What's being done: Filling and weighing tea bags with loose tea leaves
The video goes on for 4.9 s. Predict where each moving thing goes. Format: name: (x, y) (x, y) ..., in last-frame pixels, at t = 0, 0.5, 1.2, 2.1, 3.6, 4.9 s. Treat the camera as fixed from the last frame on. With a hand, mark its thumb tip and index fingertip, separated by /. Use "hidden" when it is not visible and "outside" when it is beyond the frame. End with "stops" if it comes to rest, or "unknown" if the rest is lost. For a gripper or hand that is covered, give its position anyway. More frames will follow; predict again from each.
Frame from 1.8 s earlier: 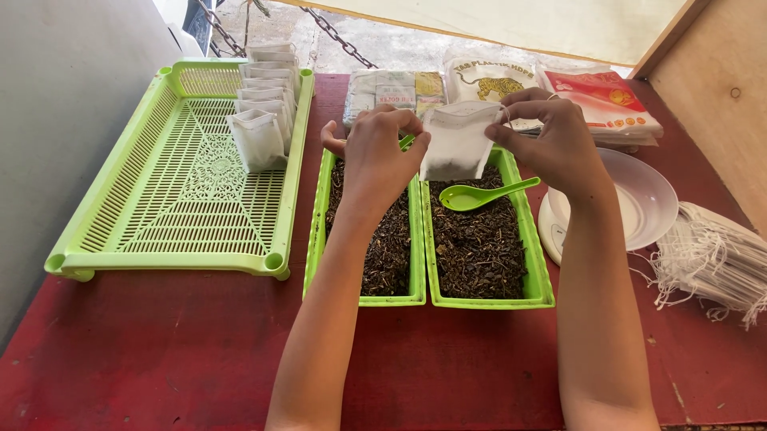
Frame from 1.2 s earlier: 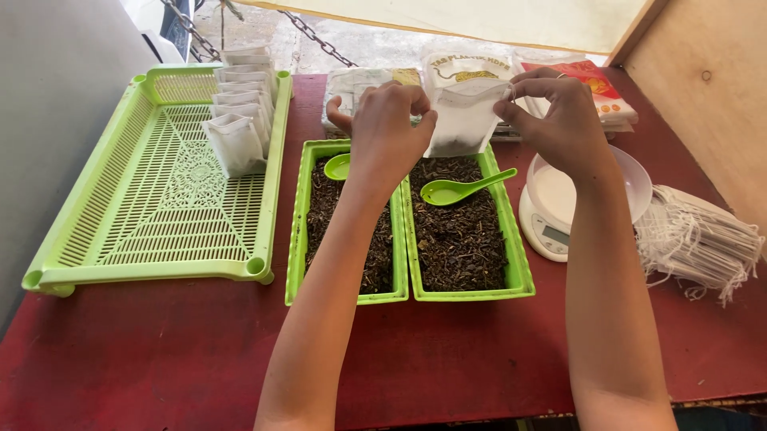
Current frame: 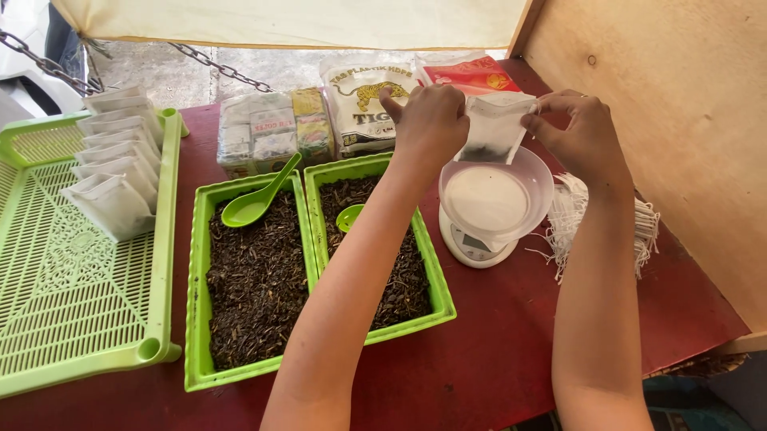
filled white tea bag: (494, 129) (499, 141) (493, 138) (491, 140) (493, 131) (243, 147)
left hand: (445, 120)/(451, 132) (467, 124)/(465, 127) (461, 126)/(463, 123) (449, 126)/(438, 119) (468, 120)/(466, 121) (216, 136)/(225, 135)
right hand: (523, 119)/(526, 118) (521, 137)/(525, 130) (523, 136)/(518, 130) (538, 137)/(537, 130) (518, 130)/(517, 122) (274, 135)/(282, 138)

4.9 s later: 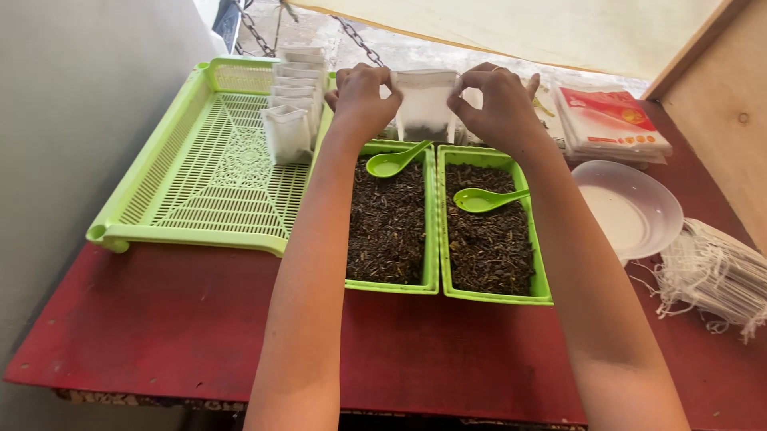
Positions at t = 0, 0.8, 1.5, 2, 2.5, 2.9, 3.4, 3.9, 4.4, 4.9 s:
filled white tea bag: (424, 104) (293, 119) (287, 148) stops
left hand: (395, 93)/(399, 95) (266, 107)/(269, 108) (258, 137)/(261, 137) (261, 134)/(250, 121) (282, 117)/(269, 95) (362, 102)/(365, 104) (494, 107)/(493, 109) (580, 130)/(576, 127) (660, 160)/(653, 158) (697, 217)/(688, 206)
right hand: (450, 101)/(453, 106) (316, 119)/(316, 121) (313, 142)/(312, 145) (315, 137)/(316, 136) (329, 121)/(333, 124) (395, 107)/(398, 106) (501, 111)/(503, 115) (624, 134)/(620, 135) (702, 174)/(700, 167) (716, 237)/(712, 224)

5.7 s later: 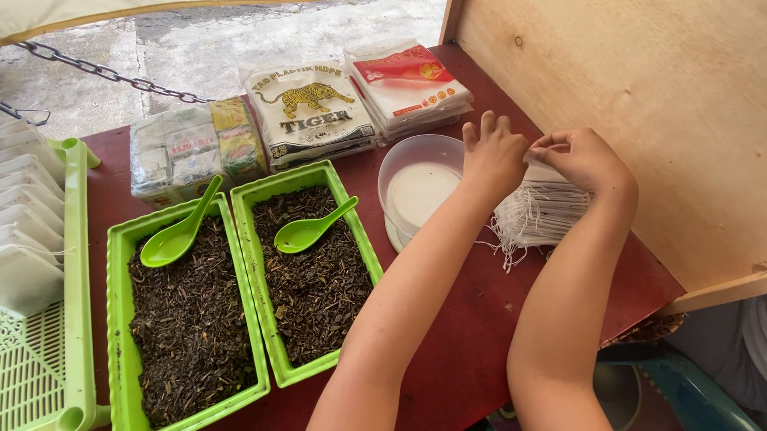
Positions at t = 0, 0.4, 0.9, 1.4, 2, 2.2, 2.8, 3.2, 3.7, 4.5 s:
empty white drawstring tea bag: (542, 169) (546, 166) (544, 159) (541, 144) (466, 110) (418, 111) (229, 162) (187, 200) (205, 246) (207, 254)
left hand: (525, 161)/(518, 155) (511, 154)/(520, 159) (517, 150)/(532, 156) (518, 122)/(522, 129) (433, 95)/(439, 102) (382, 91)/(384, 89) (180, 144)/(186, 143) (140, 179)/(145, 179) (180, 232)/(188, 226) (176, 231)/(123, 207)
right hand: (530, 154)/(529, 151) (532, 157)/(538, 162) (533, 157)/(538, 149) (552, 148)/(553, 150) (499, 91)/(504, 86) (448, 79)/(452, 77) (240, 129)/(253, 134) (203, 164)/(216, 162) (223, 217)/(223, 210) (202, 225)/(217, 218)

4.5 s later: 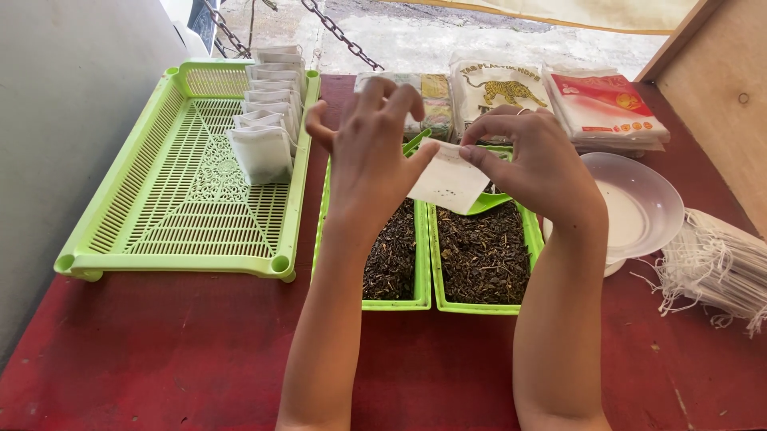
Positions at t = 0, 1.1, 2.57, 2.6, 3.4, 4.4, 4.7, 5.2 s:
empty white drawstring tea bag: (449, 176) (466, 171) (459, 187) (460, 186) (455, 157) (468, 151) (469, 153) (469, 161)
left hand: (436, 150)/(419, 117) (463, 160)/(446, 158) (452, 160)/(450, 161) (452, 160)/(450, 160) (429, 142)/(431, 145) (470, 173)/(443, 145) (469, 166)/(442, 156) (462, 154)/(437, 160)
right hand: (459, 152)/(465, 152) (451, 152)/(466, 155) (471, 157)/(459, 148) (471, 156)/(459, 147) (485, 144)/(482, 138) (485, 139)/(478, 129) (485, 139)/(479, 129) (473, 154)/(464, 129)

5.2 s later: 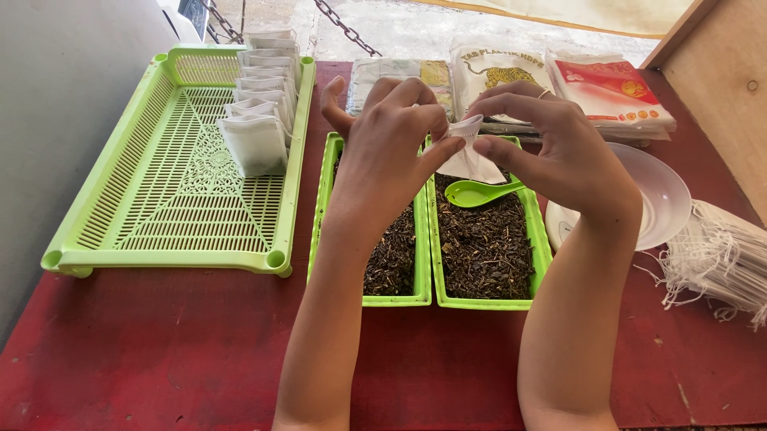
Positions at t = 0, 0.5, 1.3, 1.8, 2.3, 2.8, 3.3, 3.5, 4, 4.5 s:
empty white drawstring tea bag: (471, 152) (484, 149) (482, 137) (475, 125) (466, 128) (481, 103) (486, 122) (485, 124) (476, 129) (462, 148)
left hand: (464, 145)/(438, 151) (465, 146)/(452, 146) (478, 147)/(450, 131) (456, 129)/(437, 140) (439, 129)/(430, 134) (465, 140)/(442, 143) (448, 142)/(438, 148) (448, 145)/(435, 154) (474, 157)/(458, 157) (443, 173)/(442, 176)
right hand: (476, 144)/(467, 117) (474, 131)/(481, 121) (490, 111)/(494, 109) (479, 130)/(470, 114) (488, 128)/(495, 118) (486, 121)/(482, 104) (490, 138)/(484, 111) (506, 127)/(502, 89) (504, 125)/(512, 94) (492, 140)/(489, 127)

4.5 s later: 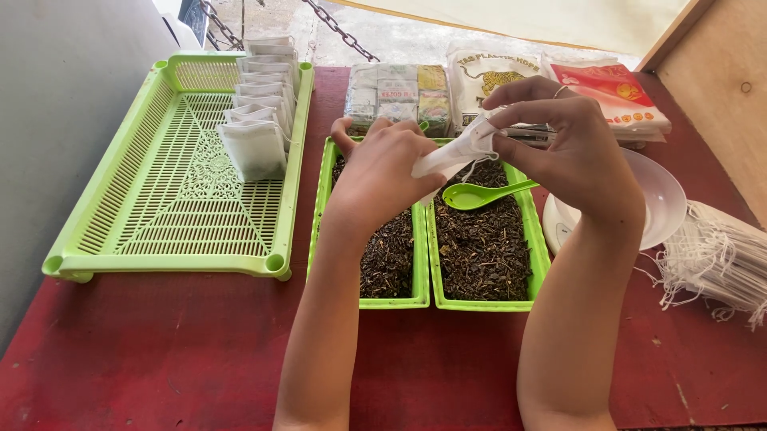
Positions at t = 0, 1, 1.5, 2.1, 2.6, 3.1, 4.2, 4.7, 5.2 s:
empty white drawstring tea bag: (458, 151) (458, 151) (453, 172) (443, 150) (428, 173) (418, 163) (425, 161) (428, 162) (430, 165)
green plastic spoon: (484, 194) (484, 194) (484, 194) (484, 194) (484, 194) (484, 194) (472, 175) (473, 165) (488, 162)
left hand: (440, 176)/(438, 179) (418, 195)/(388, 207) (399, 184)/(395, 199) (422, 206)/(415, 166) (424, 204)/(419, 201) (394, 172)/(392, 187) (398, 169)/(391, 192) (428, 177)/(399, 191) (431, 193)/(406, 186)
right hand: (487, 143)/(484, 130) (495, 144)/(489, 116) (496, 205)/(461, 147) (480, 149)/(474, 139) (454, 182)/(446, 180) (494, 173)/(486, 161) (501, 153)/(495, 146) (498, 159)/(491, 148) (509, 157)/(505, 151)

